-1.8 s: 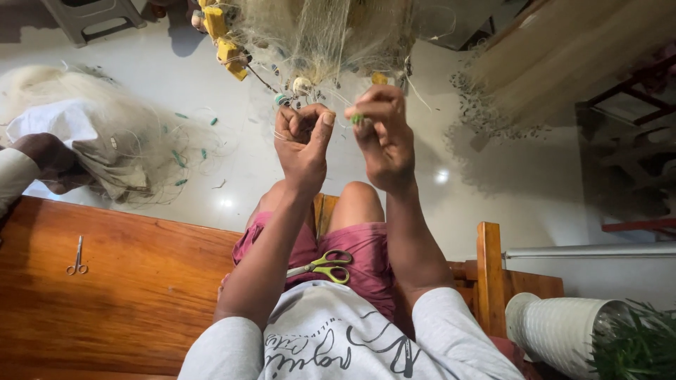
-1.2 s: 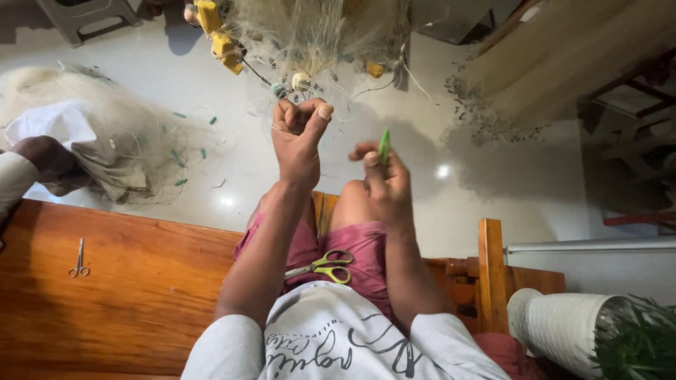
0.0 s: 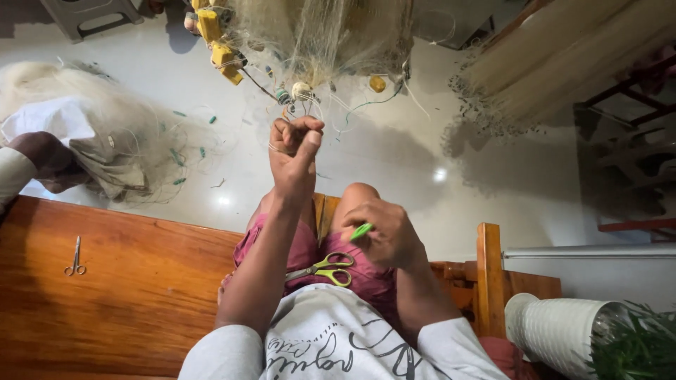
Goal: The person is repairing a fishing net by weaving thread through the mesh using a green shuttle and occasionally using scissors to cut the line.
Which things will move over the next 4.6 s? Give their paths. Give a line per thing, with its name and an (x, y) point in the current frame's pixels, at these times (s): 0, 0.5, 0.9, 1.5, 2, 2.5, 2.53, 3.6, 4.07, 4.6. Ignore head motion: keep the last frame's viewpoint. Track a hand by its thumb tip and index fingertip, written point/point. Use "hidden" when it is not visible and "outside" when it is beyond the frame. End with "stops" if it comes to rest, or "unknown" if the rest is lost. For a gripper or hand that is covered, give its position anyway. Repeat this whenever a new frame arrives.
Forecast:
green netting shuttle: (361, 231) (378, 117) (340, 108) (446, 135) (357, 217) (357, 202) (357, 197) (496, 140) (380, 189) (397, 204)
left hand: (318, 133)/(291, 141) (300, 110)/(285, 137) (320, 110)/(302, 131) (320, 105)/(304, 128) (338, 120)/(306, 135) (338, 143)/(301, 146) (331, 138)/(298, 146) (332, 98)/(314, 123) (351, 115)/(318, 132) (301, 134)/(296, 142)
right hand: (346, 240)/(341, 229) (359, 118)/(358, 108) (336, 117)/(344, 81) (441, 154)/(436, 136) (340, 216)/(331, 210) (362, 234)/(331, 195) (366, 222)/(335, 188) (498, 148)/(483, 126) (368, 199)/(361, 194) (376, 200)/(366, 193)

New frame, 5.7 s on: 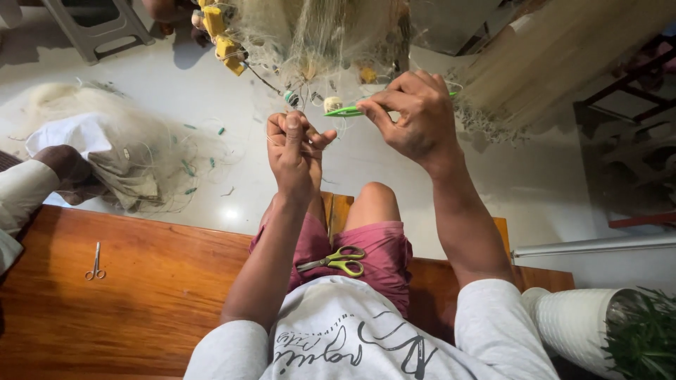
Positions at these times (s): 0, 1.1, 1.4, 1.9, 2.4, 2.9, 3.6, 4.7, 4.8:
green netting shuttle: (375, 108) (361, 165) (534, 172) (403, 90) (340, 101) (381, 89) (368, 62) (350, 49) (344, 51)
fishing net with floats: (315, 42) (320, 50) (318, 54) (314, 51) (308, 52) (310, 64) (312, 68) (300, 53) (297, 54)
left hand: (293, 119)/(291, 126) (310, 143)/(300, 147) (319, 149)/(299, 147) (287, 116)/(287, 130) (291, 113)/(292, 133) (306, 142)/(295, 146) (316, 153)/(303, 159) (319, 145)/(300, 148) (318, 144)/(298, 147)
right hand: (361, 105)/(369, 101) (354, 172)/(349, 158) (530, 183)/(563, 164) (394, 101)/(360, 103) (342, 110)/(324, 95) (383, 110)/(384, 88) (348, 72)/(335, 74) (327, 49)/(315, 53) (323, 57)/(311, 51)

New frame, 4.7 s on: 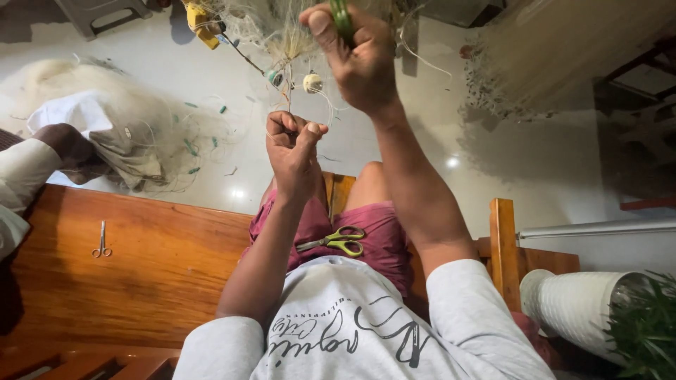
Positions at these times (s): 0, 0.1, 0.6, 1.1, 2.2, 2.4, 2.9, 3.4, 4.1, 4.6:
green netting shuttle: (341, 17) (335, 20) (381, 97) (328, 156) (515, 136) (508, 154) (399, 182) (372, 148) (380, 91) (370, 99)
fishing net with floats: (290, 23) (287, 25) (304, 22) (314, 17) outside outside outside outside outside outside
left hand: (313, 125)/(293, 129) (311, 124)/(291, 128) (300, 105)/(304, 100) (290, 94)/(291, 100) (365, 93)/(364, 100) (361, 96)/(351, 105) (380, 101)/(366, 111) (355, 102)/(348, 109) (333, 95)/(330, 107) (359, 105)/(354, 112)
right hand: (315, 17)/(303, 22) (311, 26)/(298, 20) (353, 108)/(345, 96) (338, 187)/(327, 140) (503, 149)/(510, 126) (497, 167)/(484, 153) (381, 184)/(374, 176) (384, 152)/(382, 149) (384, 89)/(388, 90) (372, 110)/(376, 80)

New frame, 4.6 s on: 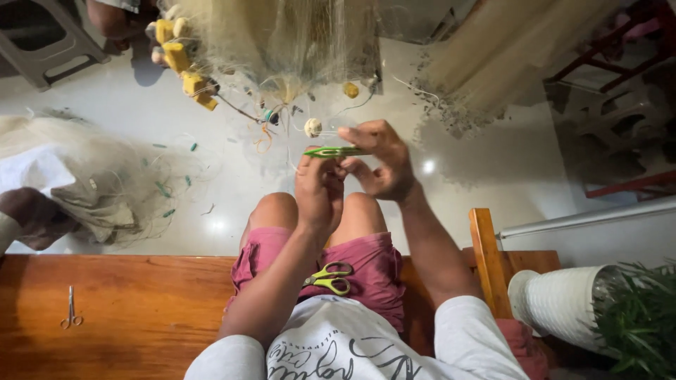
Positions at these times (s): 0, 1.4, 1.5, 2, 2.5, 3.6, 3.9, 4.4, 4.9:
green netting shuttle: (338, 152) (430, 175) (425, 187) (334, 200) (309, 177) (311, 191) (313, 196) (324, 195) (325, 194)
green-handled scissors: (324, 278) (324, 278) (324, 278) (324, 278) (317, 282) (410, 182) (382, 172) (383, 165) (386, 156)
fishing net with floats: (283, 51) (271, 54) (272, 53) (284, 60) (284, 49) (281, 57) (285, 62) (291, 62) (293, 59)
left hand: (329, 154)/(324, 162) (371, 167)/(353, 160) (374, 183)/(353, 160) (329, 166)/(335, 161) (293, 143)/(298, 144) (289, 153)/(295, 154) (293, 158)/(298, 160) (310, 156)/(314, 158) (312, 154)/(318, 155)
right hand: (341, 162)/(342, 134) (413, 181)/(404, 178) (406, 193)/(398, 191) (333, 219)/(341, 187) (332, 274)/(327, 267) (399, 191)/(421, 169) (386, 183)/(393, 159) (404, 174)/(395, 152) (408, 162)/(396, 141)

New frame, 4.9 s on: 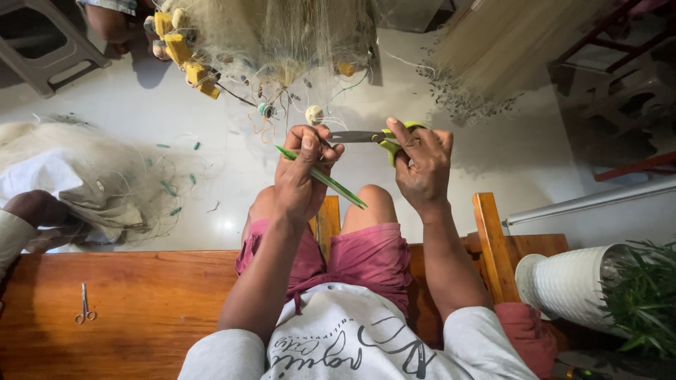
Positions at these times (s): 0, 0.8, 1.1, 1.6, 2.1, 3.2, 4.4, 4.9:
green netting shuttle: (322, 177) (323, 182) (312, 178) (268, 176) (263, 183) (297, 175) (386, 103) (350, 146)
green-handled scissors: (382, 138) (379, 143) (391, 152) (321, 213) (320, 218) hidden (328, 215) (328, 215)
fishing net with floats: (283, 42) (279, 48) (281, 46) (281, 37) (283, 35) (270, 25) (282, 25) (270, 25)
left hand: (307, 138)/(313, 139) (312, 144)/(317, 147) (290, 138)/(296, 142) (231, 143)/(245, 136) (232, 152)/(239, 143) (303, 155)/(310, 153) (62, 144)/(74, 134) unknown
right hand: (405, 143)/(390, 121) (401, 147)/(385, 125) (386, 161)/(394, 136) (324, 222)/(320, 207) (327, 230)/(321, 220) (314, 183)/(310, 171) (389, 75)/(385, 65) (340, 127)/(354, 105)

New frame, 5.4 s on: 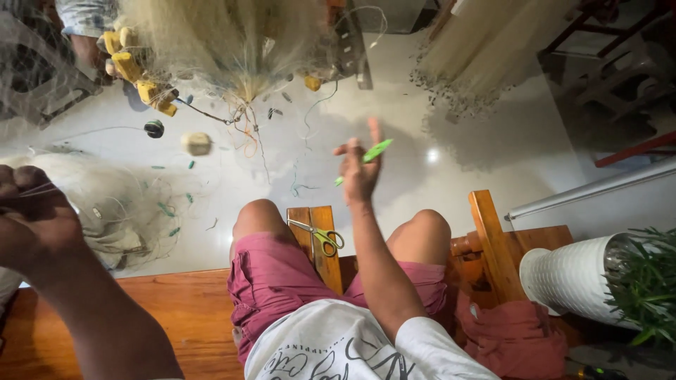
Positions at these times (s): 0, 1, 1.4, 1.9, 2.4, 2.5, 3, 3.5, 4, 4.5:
green netting shuttle: (365, 159) (445, 149) (358, 170) (493, 159) (491, 133) (493, 130) (396, 164) (436, 159) (443, 138) (446, 142)
fishing net with floats: (238, 51) (237, 51) (243, 43) (251, 39) (253, 40) (250, 40) (250, 49) (249, 46) (252, 54) (259, 58)
left hand: outside (51, 177)/(56, 175) (326, 162)/(334, 157) (268, 91)/(279, 75) (281, 143)/(270, 135) (286, 150)/(276, 140) (375, 166)/(360, 161) (340, 106)/(345, 107) (303, 133)/(310, 125) (320, 154)/(322, 149)
right hand: (355, 139)/(376, 118) (442, 123)/(460, 117) (361, 162)/(339, 154) (493, 136)/(484, 137) (506, 106)/(493, 107) (510, 104)/(498, 105) (414, 140)/(377, 142) (447, 138)/(424, 139) (456, 113)/(436, 120) (461, 120)/(442, 126)

